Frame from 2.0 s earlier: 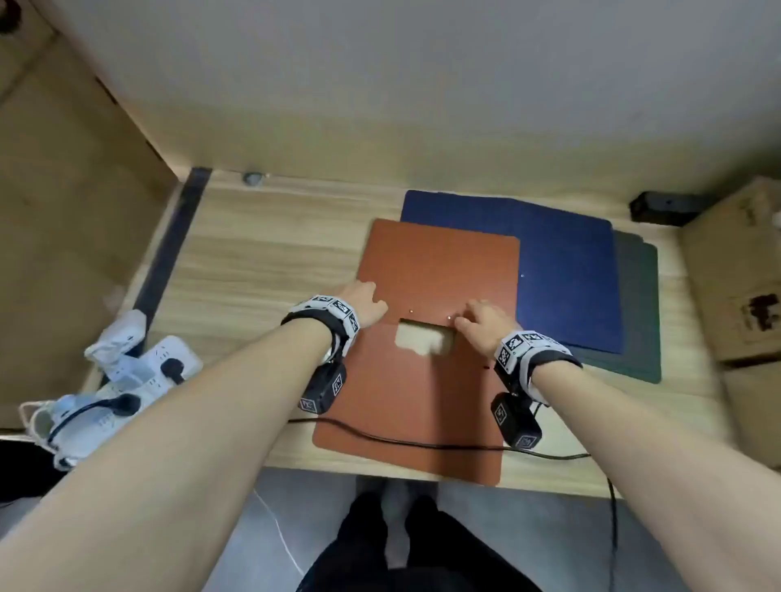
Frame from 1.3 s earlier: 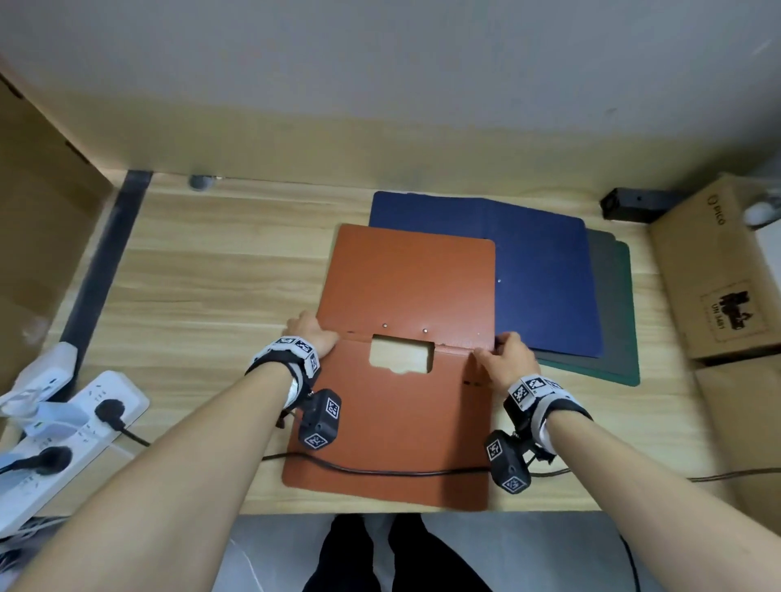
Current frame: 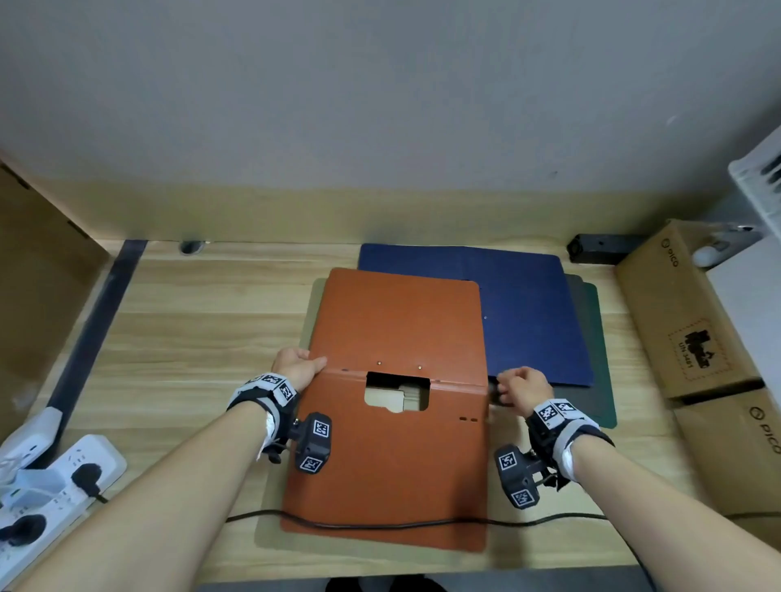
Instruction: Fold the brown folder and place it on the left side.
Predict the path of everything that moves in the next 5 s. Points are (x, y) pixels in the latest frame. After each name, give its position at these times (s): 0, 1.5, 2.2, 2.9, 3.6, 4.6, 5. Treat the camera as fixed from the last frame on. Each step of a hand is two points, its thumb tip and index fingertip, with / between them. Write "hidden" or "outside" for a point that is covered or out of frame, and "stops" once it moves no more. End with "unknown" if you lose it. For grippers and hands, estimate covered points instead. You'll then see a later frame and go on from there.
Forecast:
brown clipboard folder: (395, 403) (376, 466) (323, 399) (287, 375) (238, 351) (314, 423) (317, 418)
blue clipboard folder: (500, 308) (506, 215) (445, 184) (446, 216) (447, 248) (435, 360) (433, 366)
left hand: (326, 359)/(309, 359) (445, 293)/(436, 292) (333, 209)/(334, 185) (286, 318)/(277, 307) (208, 242)/(215, 245) (301, 322)/(304, 313) (301, 328)/(312, 319)
right hand: (499, 378)/(499, 382) (535, 299)/(524, 287) (518, 193)/(541, 172) (527, 228)/(541, 214) (531, 235)/(544, 237) (488, 328)/(506, 326) (484, 342)/(501, 337)

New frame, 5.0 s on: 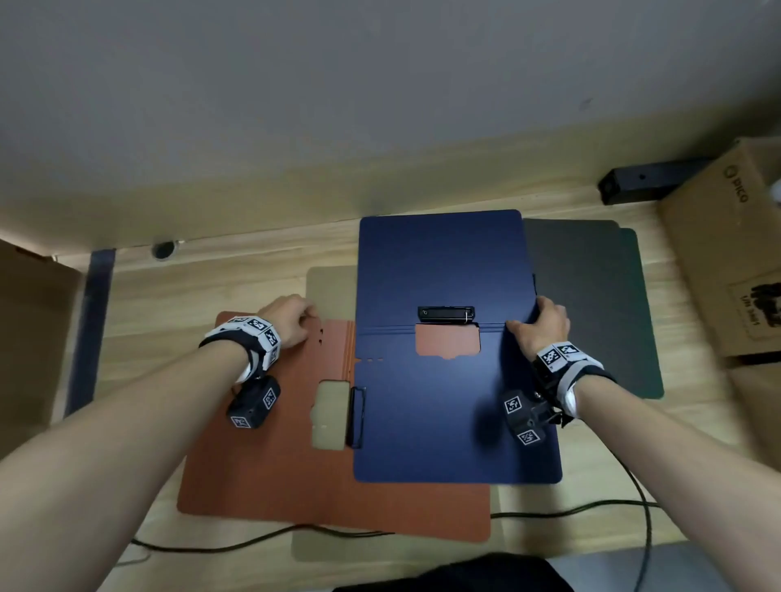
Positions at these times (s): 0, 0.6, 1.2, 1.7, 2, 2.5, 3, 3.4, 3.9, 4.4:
brown clipboard folder: (334, 427) (311, 421) (314, 422) (328, 403) (315, 405) (314, 400) (277, 385) (221, 370) (222, 395) (283, 369)
blue clipboard folder: (451, 342) (452, 337) (449, 334) (486, 328) (490, 328) (494, 321) stops
left hand: (300, 333)/(312, 318) (372, 413)/(344, 412) (355, 404)/(337, 415) (344, 386)/(330, 397) (307, 371)/(292, 395) (220, 395)/(187, 392) (178, 389)/(161, 397) (82, 379)/(77, 379) (104, 356)/(92, 340) (235, 384)/(240, 386)
right hand: (507, 322)/(526, 311) (508, 371)/(532, 360) (528, 361)/(539, 359) (572, 357)/(585, 348) (530, 339)/(542, 321) (345, 391)/(347, 390) (314, 373)/(308, 366) (313, 353)/(308, 338) (340, 349)/(343, 337) (339, 331)/(344, 347)

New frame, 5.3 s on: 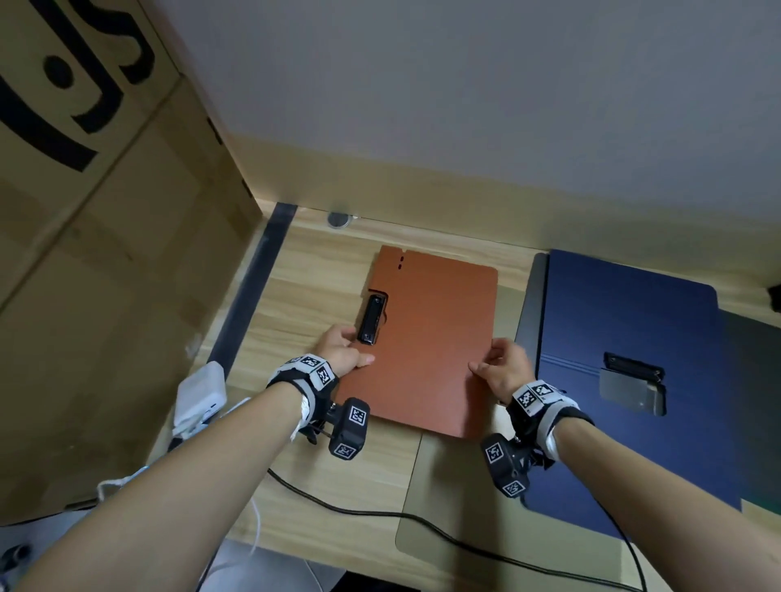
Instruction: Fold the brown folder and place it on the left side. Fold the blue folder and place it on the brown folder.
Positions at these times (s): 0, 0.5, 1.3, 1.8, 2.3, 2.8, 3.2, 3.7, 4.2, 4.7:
brown clipboard folder: (425, 339) (349, 307) (336, 305) stops
blue clipboard folder: (632, 388) (632, 388) (626, 396) (602, 395) (586, 396) (534, 422) (505, 429) (515, 421) (521, 409) (531, 416)
left hand: (374, 361)/(355, 335) (291, 335)/(283, 308) (427, 337)/(433, 317) (551, 360)/(539, 347) (547, 349)/(534, 330) (531, 330)/(536, 314) (556, 334)/(568, 334) (499, 345)/(494, 323) (419, 409)/(392, 387) (422, 426)/(405, 411)
right hand: (468, 366)/(488, 350) (391, 337)/(400, 321) (562, 382)/(556, 368) (721, 407)/(723, 393) (709, 406)/(721, 417) (649, 474)/(663, 498) (661, 418)/(657, 432) (630, 407)/(628, 406) (590, 455)/(578, 429) (592, 496)/(579, 452)

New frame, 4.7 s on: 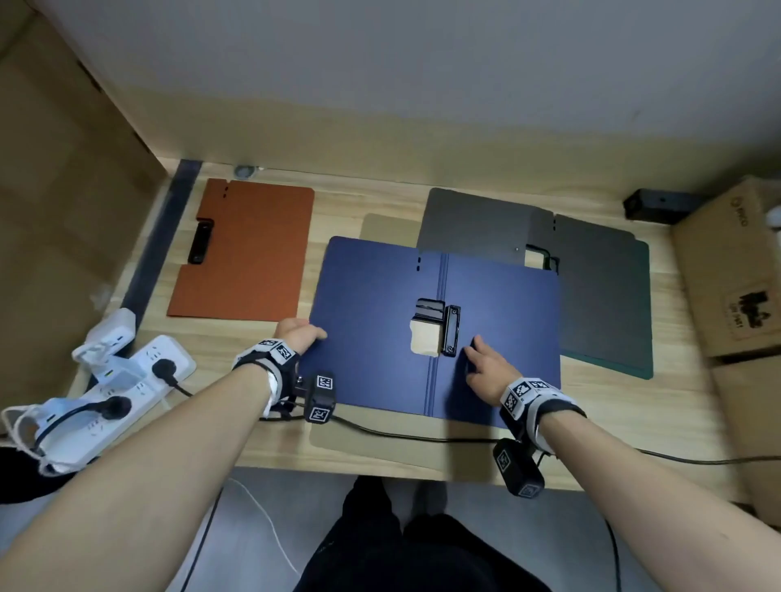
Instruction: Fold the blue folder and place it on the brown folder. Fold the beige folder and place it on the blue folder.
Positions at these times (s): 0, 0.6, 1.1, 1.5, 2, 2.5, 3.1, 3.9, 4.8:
blue clipboard folder: (436, 330) (573, 390) (615, 366) (564, 350) (532, 335) (335, 242) (202, 216) (247, 231) (316, 229)
dark gray clipboard folder: (555, 271) (555, 271) (555, 271) (555, 271) (555, 271) (555, 271) (555, 271) (555, 271) (529, 280)
left hand: (328, 339)/(317, 333) (414, 293)/(411, 300) (486, 336)/(494, 344) (454, 370)/(447, 351) (436, 360)/(417, 335) (298, 294)/(291, 271) (195, 266)/(200, 261) (242, 285)/(220, 264) (417, 312)/(419, 294)
right hand: (473, 374)/(467, 345) (513, 340)/(502, 336) (603, 314)/(574, 334) (551, 381)/(551, 365) (527, 367)/(547, 357) (390, 297)/(414, 283) (287, 273)/(306, 261) (317, 296)/(339, 278) (503, 294)/(520, 291)

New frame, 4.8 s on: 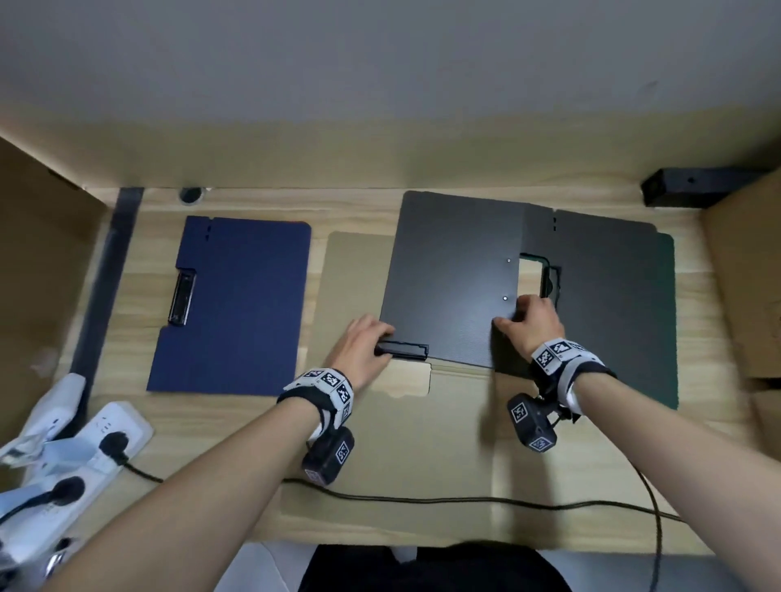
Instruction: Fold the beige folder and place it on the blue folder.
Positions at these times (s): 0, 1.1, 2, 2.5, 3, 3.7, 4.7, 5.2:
beige clipboard folder: (400, 385) (391, 400) (354, 371) (264, 324) (238, 239) (407, 281) (413, 342) (415, 343)
dark gray clipboard folder: (527, 290) (524, 287) (528, 280) (530, 282) (560, 279) stops
left hand: (390, 352)/(393, 329) (380, 359)/(370, 341) (289, 296)/(273, 293) (119, 300)/(103, 310) (22, 179)/outside (321, 196)/(321, 143) (442, 247)/(453, 242) (361, 267)/(375, 265)
right hand: (492, 320)/(514, 311) (493, 320)/(519, 301) (438, 354)/(462, 311) (417, 323)/(436, 303) (343, 214)/(354, 221) (512, 287)/(515, 321) (500, 302)/(493, 308) (487, 324)/(478, 320)

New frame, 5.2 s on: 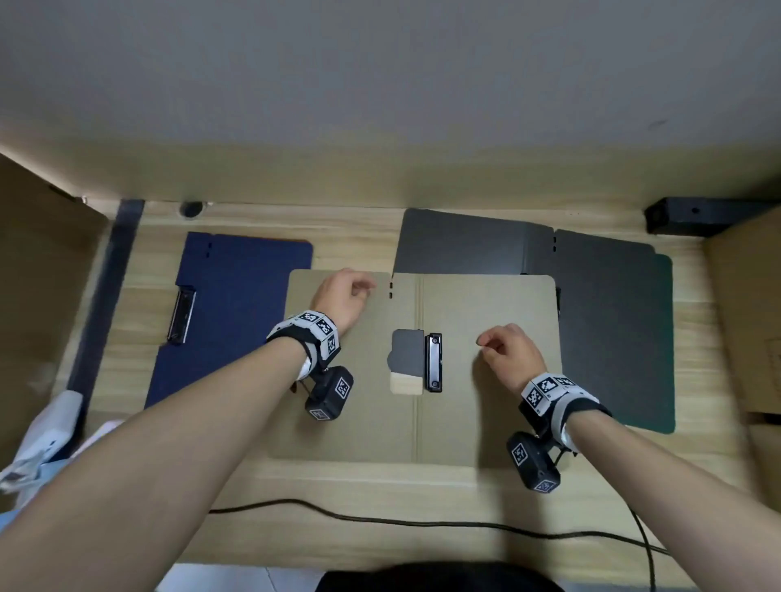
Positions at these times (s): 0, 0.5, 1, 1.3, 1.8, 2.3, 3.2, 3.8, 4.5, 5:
beige clipboard folder: (415, 366) (409, 370) (409, 382) (472, 430) (516, 387) (491, 378) (246, 327) (229, 329) (280, 338) (275, 338)
left hand: (362, 291)/(376, 289) (279, 387)/(277, 374) (287, 385)/(278, 367) (409, 386)/(388, 378) (463, 386)/(455, 372) (428, 412)/(427, 407) (189, 344)/(174, 329) (170, 349)/(159, 334) (232, 361)/(214, 334) (382, 342)/(381, 313)
right hand: (487, 350)/(478, 346) (461, 400)/(460, 356) (461, 397)/(463, 360) (506, 370)/(497, 347) (571, 379)/(574, 363) (533, 406)/(548, 385) (297, 356)/(321, 336) (278, 365)/(298, 336) (341, 373)/(348, 364) (473, 385)/(464, 370)

